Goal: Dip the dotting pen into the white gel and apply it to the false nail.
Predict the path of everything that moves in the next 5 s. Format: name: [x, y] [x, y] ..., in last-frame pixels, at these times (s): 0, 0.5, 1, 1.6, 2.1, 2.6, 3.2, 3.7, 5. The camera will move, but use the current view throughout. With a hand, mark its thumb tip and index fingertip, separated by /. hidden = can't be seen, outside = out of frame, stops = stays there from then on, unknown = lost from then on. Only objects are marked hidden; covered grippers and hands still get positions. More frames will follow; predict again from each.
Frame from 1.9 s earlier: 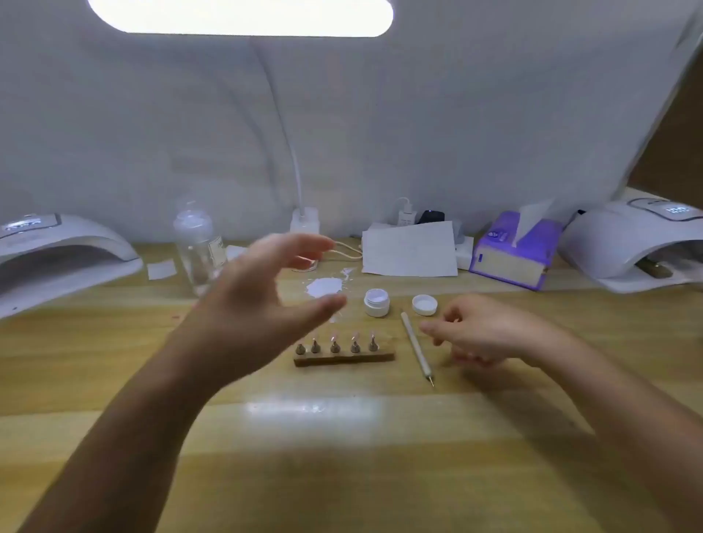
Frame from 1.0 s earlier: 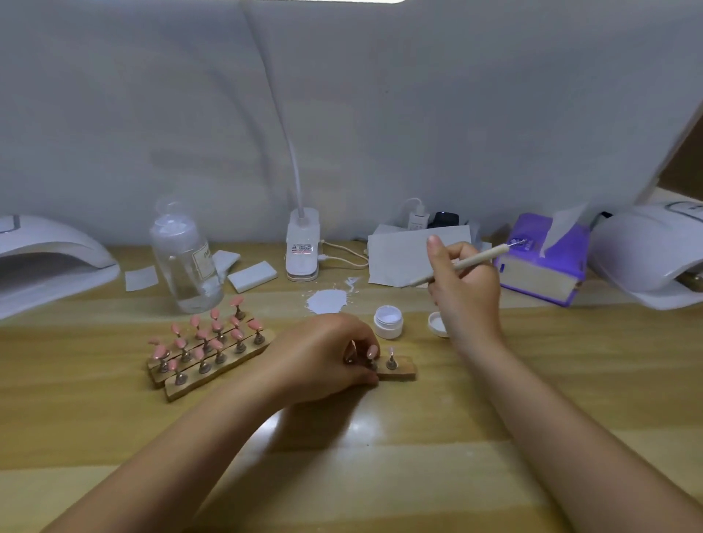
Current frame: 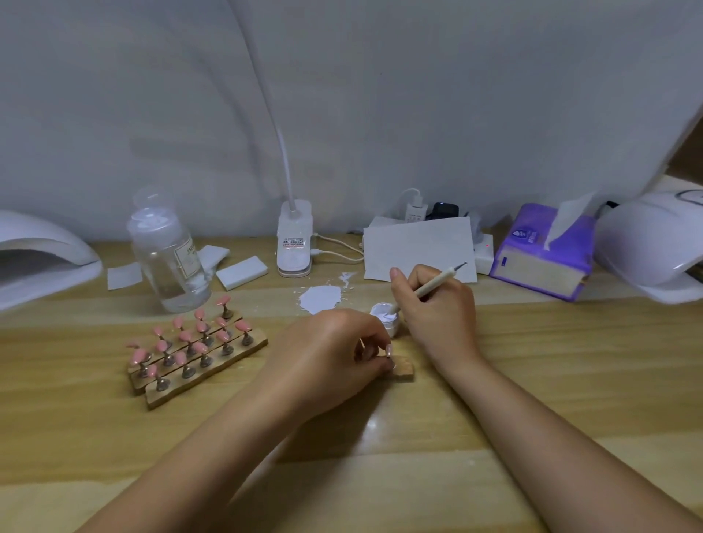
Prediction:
white dotting pen: [429, 286] [427, 288] [429, 288] [426, 290] [429, 288] [427, 290] [517, 295] [503, 362] [493, 351]
small pink false nail on metal stand: [389, 355] [389, 354] [425, 359] [407, 388] [404, 390] [403, 387] [401, 386] [404, 385] [408, 387]
left hand: [397, 354]/[395, 342] [397, 355]/[392, 349] [415, 361]/[424, 360] [412, 401]/[421, 399] [404, 399]/[413, 400] [403, 394]/[414, 401] [401, 393]/[412, 403] [406, 389]/[425, 384] [410, 395]/[430, 388]
right hand: [392, 268]/[420, 307] [391, 269]/[419, 309] [390, 270]/[415, 309] [388, 269]/[410, 309] [392, 268]/[408, 307] [392, 266]/[409, 306] [411, 248]/[437, 292] [393, 338]/[441, 375] [403, 356]/[437, 383]

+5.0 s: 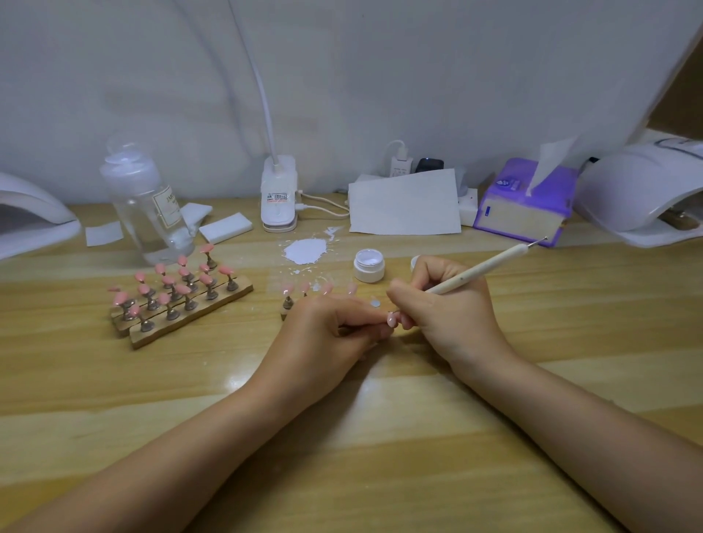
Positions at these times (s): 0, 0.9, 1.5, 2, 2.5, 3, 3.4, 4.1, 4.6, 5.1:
white dotting pen: [471, 274] [471, 273] [472, 273] [472, 273] [472, 272] [483, 272] [522, 254] [420, 231] [405, 235] [407, 233]
right hand: [386, 289]/[418, 305] [387, 292]/[418, 304] [387, 290]/[418, 305] [387, 288]/[418, 304] [387, 289]/[418, 303] [390, 270]/[425, 295] [422, 215]/[452, 253] [363, 218]/[397, 248] [348, 226]/[385, 255] [351, 225]/[386, 256]

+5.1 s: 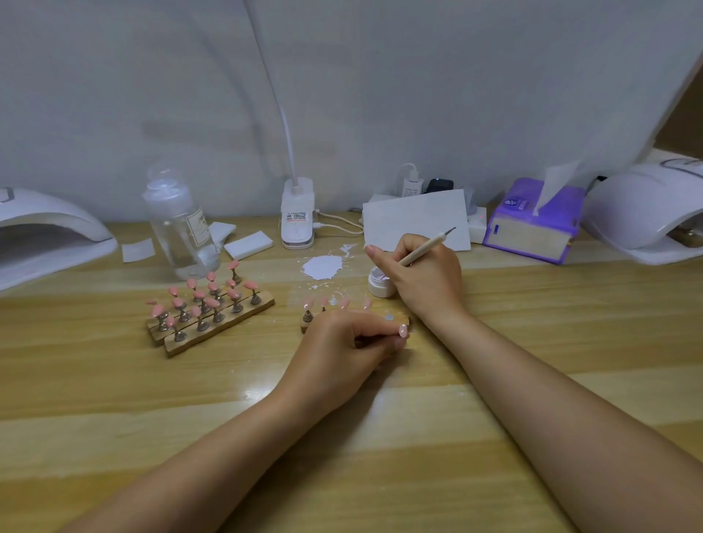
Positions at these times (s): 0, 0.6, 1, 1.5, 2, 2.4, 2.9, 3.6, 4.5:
white dotting pen: [418, 252] [421, 252] [457, 248] [493, 297] [480, 295] stops
left hand: [403, 337]/[415, 331] [401, 335]/[413, 333] [401, 335]/[412, 329] [403, 334]/[414, 327] [407, 335]/[426, 319] [406, 338]/[432, 327] [409, 338]/[430, 327] [405, 336]/[428, 329] [406, 336]/[427, 334]
right hand: [366, 244]/[399, 273] [369, 242]/[401, 272] [400, 211]/[415, 248] [401, 275]/[439, 307] [405, 305]/[434, 319] stops

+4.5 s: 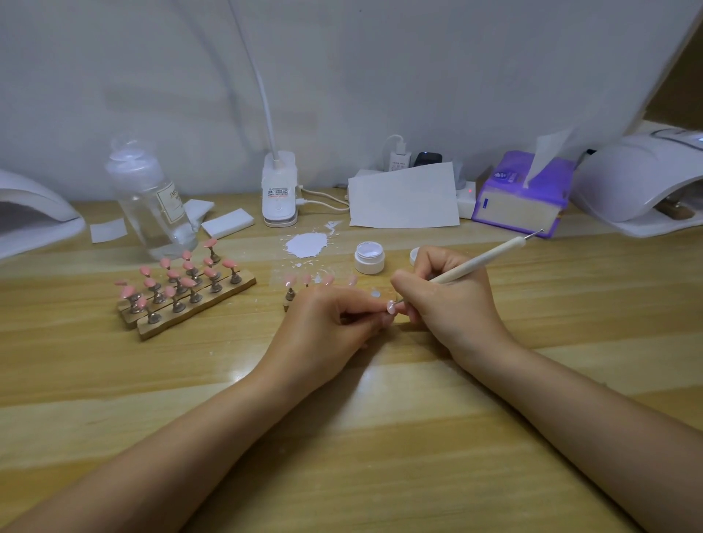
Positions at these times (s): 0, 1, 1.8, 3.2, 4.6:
white dotting pen: [468, 266] [485, 264] [472, 268] [466, 268] [466, 267]
left hand: [393, 312]/[414, 308] [392, 315]/[406, 315] [390, 311]/[412, 285] [392, 312]/[412, 295] [390, 311]/[408, 301]
right hand: [392, 279]/[421, 292] [396, 240]/[435, 273] [392, 280]/[428, 290] [391, 286]/[423, 293] [392, 286]/[426, 295]

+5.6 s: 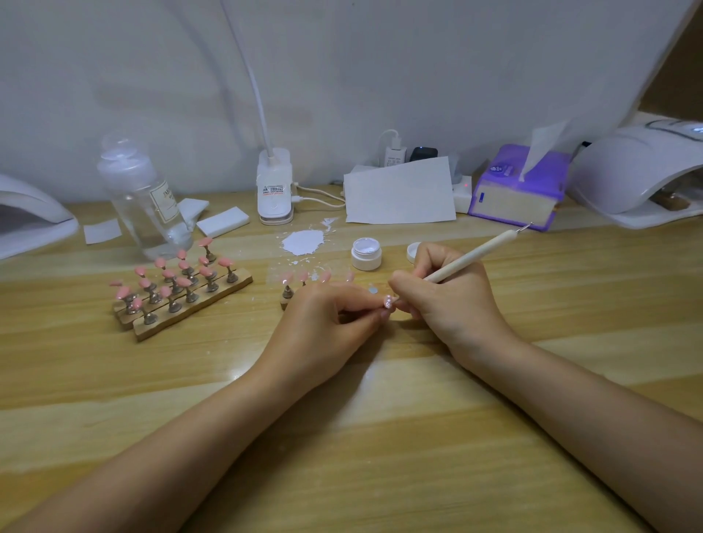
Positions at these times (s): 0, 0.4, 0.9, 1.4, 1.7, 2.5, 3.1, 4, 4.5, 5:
white dotting pen: [461, 262] [462, 261] [461, 261] [462, 261] [461, 261] [511, 258] [453, 299] [434, 284] [430, 292] [512, 216]
small pink false nail on metal stand: [389, 302] [388, 301] [388, 302] [388, 302] [387, 302] [388, 299] [375, 283] [370, 276] stops
larger pink false nail on metal stand: [349, 277] [349, 277] [349, 277] [349, 277] [349, 277] hidden hidden [348, 279] [363, 281] [388, 311]
left hand: [388, 307]/[414, 290] [385, 308]/[404, 300] [386, 306]/[407, 294] [387, 307]/[404, 296] [386, 308]/[405, 295] [391, 307]/[405, 295] [385, 291]/[395, 291] [362, 281]/[357, 257] [360, 274]/[357, 276] [388, 320]/[401, 321]
right hand: [388, 280]/[419, 289] [387, 279]/[421, 287] [389, 281]/[424, 287] [390, 280]/[423, 288] [389, 280]/[426, 288] [436, 213]/[417, 253] [370, 295]/[390, 257] [361, 282]/[379, 257] [368, 287]/[376, 267] [444, 189]/[414, 213]

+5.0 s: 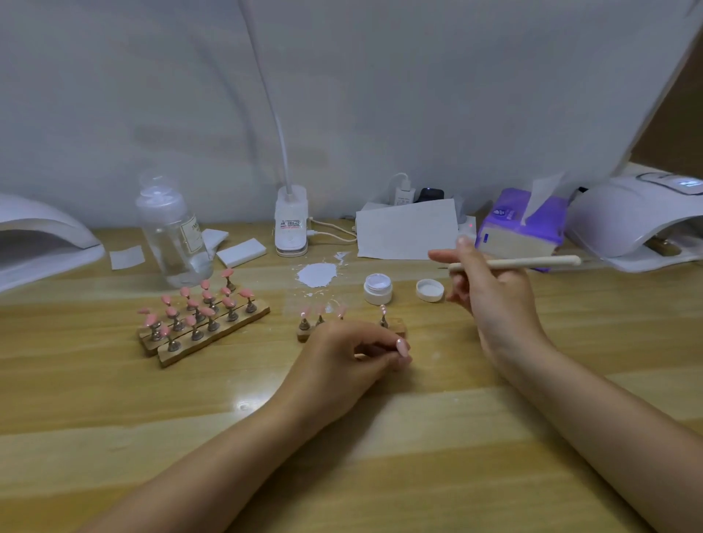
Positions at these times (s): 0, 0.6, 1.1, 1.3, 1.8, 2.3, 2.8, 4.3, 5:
white dotting pen: [516, 263] [421, 252] [417, 253] [416, 253] [486, 301] [483, 310] stops
left hand: [400, 355]/[415, 358] [398, 348]/[409, 353] [399, 347]/[407, 354] [398, 348]/[406, 355] [400, 350]/[408, 349] [409, 348]/[426, 328] [408, 348]/[424, 327] [407, 347]/[423, 342] [410, 347]/[422, 327]
right hand: [453, 235]/[426, 256] [387, 251]/[402, 268] [383, 257]/[398, 271] [385, 254]/[401, 269] [408, 274]/[420, 285] [400, 313]/[438, 324] [395, 316]/[430, 326] stops

